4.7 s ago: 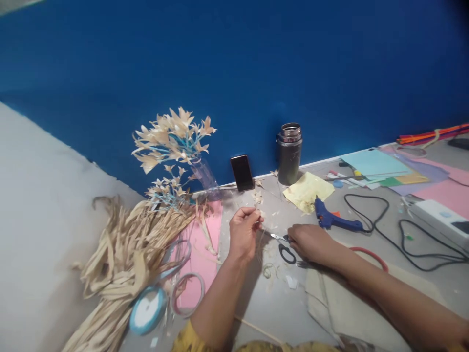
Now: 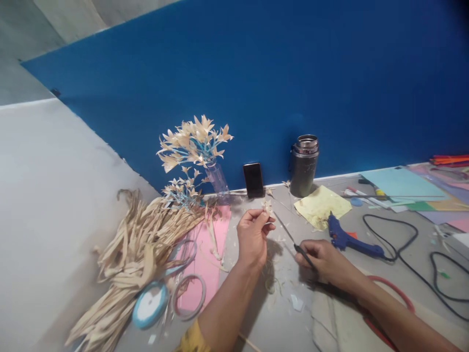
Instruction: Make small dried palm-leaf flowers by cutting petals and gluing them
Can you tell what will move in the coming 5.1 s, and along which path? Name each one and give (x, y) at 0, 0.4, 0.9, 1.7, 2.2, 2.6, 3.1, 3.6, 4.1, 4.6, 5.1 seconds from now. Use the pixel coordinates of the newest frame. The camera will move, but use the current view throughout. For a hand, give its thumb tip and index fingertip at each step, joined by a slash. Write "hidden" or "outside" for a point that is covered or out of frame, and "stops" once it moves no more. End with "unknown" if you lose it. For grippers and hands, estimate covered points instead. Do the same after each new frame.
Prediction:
small black-handled scissors: (296, 245) (294, 259) (296, 262) (298, 258) stops
blue hot glue gun: (344, 239) (344, 239) (344, 239) (344, 239) (340, 236) (341, 233) (356, 216) (349, 221) stops
small palm-leaf flower: (267, 210) (279, 218) (288, 224) (301, 238) (297, 206) (297, 204) (305, 206) stops
left hand: (271, 212)/(264, 214) (283, 219)/(275, 220) (290, 226)/(284, 226) (304, 234)/(297, 234) (300, 198)/(290, 200) (300, 201)/(293, 202) (306, 202)/(299, 203) stops
right hand: (294, 258)/(309, 265) (309, 270)/(307, 265) (305, 259)/(303, 260) (306, 243)/(307, 249) (358, 246)/(349, 236) (355, 240)/(347, 237) (352, 224)/(346, 228) (344, 234)/(338, 232) (344, 243)/(336, 236) (344, 242)/(336, 237) (340, 229)/(337, 233)

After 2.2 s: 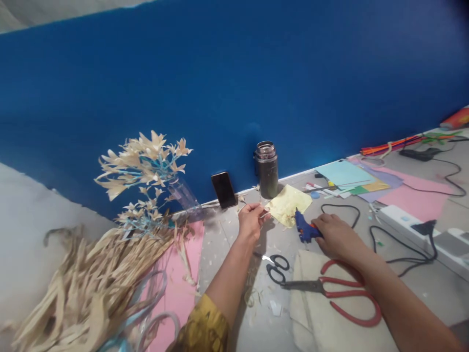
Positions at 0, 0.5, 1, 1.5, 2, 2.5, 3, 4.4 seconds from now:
blue hot glue gun: (306, 230) (306, 227) (313, 210) (309, 216) (309, 217) (308, 216) (307, 217) (303, 228)
small palm-leaf flower: (266, 210) (267, 207) (274, 208) (275, 210) (275, 210) (275, 210) (274, 209) (296, 212)
left hand: (267, 202)/(259, 205) (269, 204)/(263, 206) (274, 204)/(268, 206) (276, 205)/(270, 207) (275, 205)/(269, 207) (276, 206)/(270, 207) (274, 205)/(268, 206) (295, 213)/(297, 214)
right hand: (321, 236)/(314, 228) (318, 232)/(312, 230) (311, 218)/(309, 222) (307, 228)/(303, 227) (310, 236)/(303, 231) (309, 235)/(304, 231) (303, 225)/(303, 229) (307, 198)/(307, 203)

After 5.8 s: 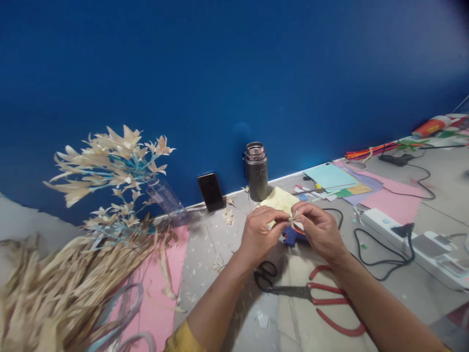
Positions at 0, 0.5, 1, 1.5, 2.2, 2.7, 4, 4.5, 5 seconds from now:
small palm-leaf flower: (292, 221) (292, 223) (289, 218) (287, 219) (289, 219) (287, 220) (239, 244) (211, 242) (207, 239)
left hand: (291, 222)/(293, 222) (287, 221)/(290, 223) (292, 221)/(285, 220) (290, 219)/(283, 219) (292, 222)/(285, 222) (295, 225)/(287, 226) (239, 245)/(236, 248) (212, 241)/(210, 244) (211, 242)/(209, 246)
right hand: (296, 216)/(296, 221) (295, 218)/(294, 222) (293, 217)/(291, 217) (293, 217)/(292, 217) (295, 214)/(292, 221) (291, 217)/(294, 225) (284, 223)/(285, 230) (248, 222)/(247, 225) (231, 219)/(235, 217)

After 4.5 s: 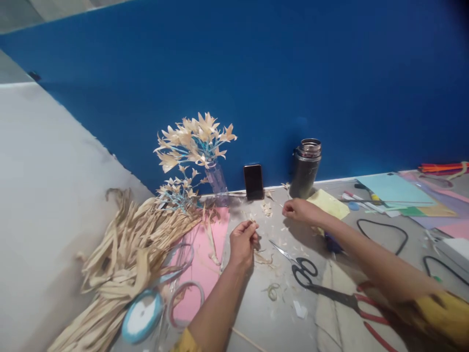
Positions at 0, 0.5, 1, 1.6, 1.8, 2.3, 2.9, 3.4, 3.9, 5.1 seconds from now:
blue hot glue gun: (333, 244) (333, 244) (333, 244) (333, 244) (333, 244) (336, 239) (358, 224) (349, 231) (349, 231) (353, 232)
small palm-leaf flower: (256, 224) (252, 221) (257, 222) (273, 230) (278, 226) (299, 204) (298, 203) (310, 212) stops
small palm-leaf petal: hidden (268, 204) (273, 208) (282, 234) (284, 231) hidden hidden hidden hidden hidden
left hand: (258, 224)/(253, 225) (256, 224)/(252, 228) (261, 222)/(256, 226) (278, 225)/(271, 228) (283, 223)/(276, 224) (300, 205)/(297, 207) (301, 204)/(299, 205) (313, 208)/(309, 208) stops
right hand: (290, 215)/(287, 217) (269, 209)/(272, 208) (276, 211)/(279, 217) (283, 236)/(286, 243) (303, 235)/(304, 241) (347, 247)/(343, 238) (355, 236)/(349, 234) (349, 244)/(343, 253) stops

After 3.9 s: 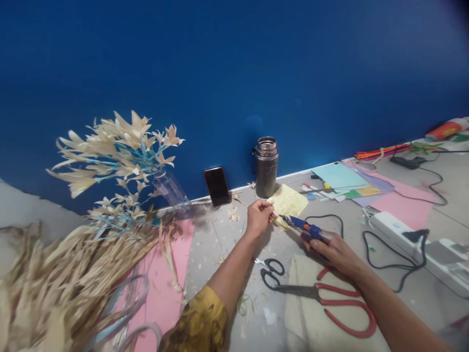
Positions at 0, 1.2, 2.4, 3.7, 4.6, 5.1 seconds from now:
small palm-leaf flower: (274, 212) (274, 211) (289, 219) (290, 215) stops
left hand: (274, 207)/(272, 206) (274, 206)/(271, 206) (287, 215)/(287, 216) (286, 213)/(288, 216) stops
right hand: (308, 239)/(308, 247) (309, 240)/(307, 247) (294, 218)/(298, 223) (295, 209)/(294, 212) (294, 210)/(292, 214) (291, 212)/(288, 214)

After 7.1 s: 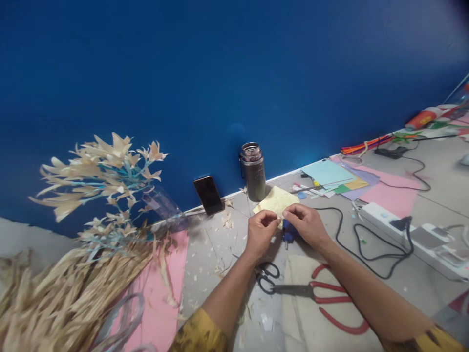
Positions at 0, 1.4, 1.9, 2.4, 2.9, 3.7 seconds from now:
small palm-leaf flower: (281, 220) (279, 218) (280, 219) (279, 218) (275, 221) (272, 232)
left hand: (279, 220)/(279, 220) (279, 218)/(272, 217) (282, 220)/(274, 219) (276, 218)/(270, 213) (272, 220)/(266, 218) (267, 235)/(270, 235)
right hand: (285, 213)/(285, 219) (284, 212)/(282, 217) (284, 213)/(286, 221) (284, 211)/(285, 218) (282, 219)/(279, 222) (275, 232)/(278, 237)

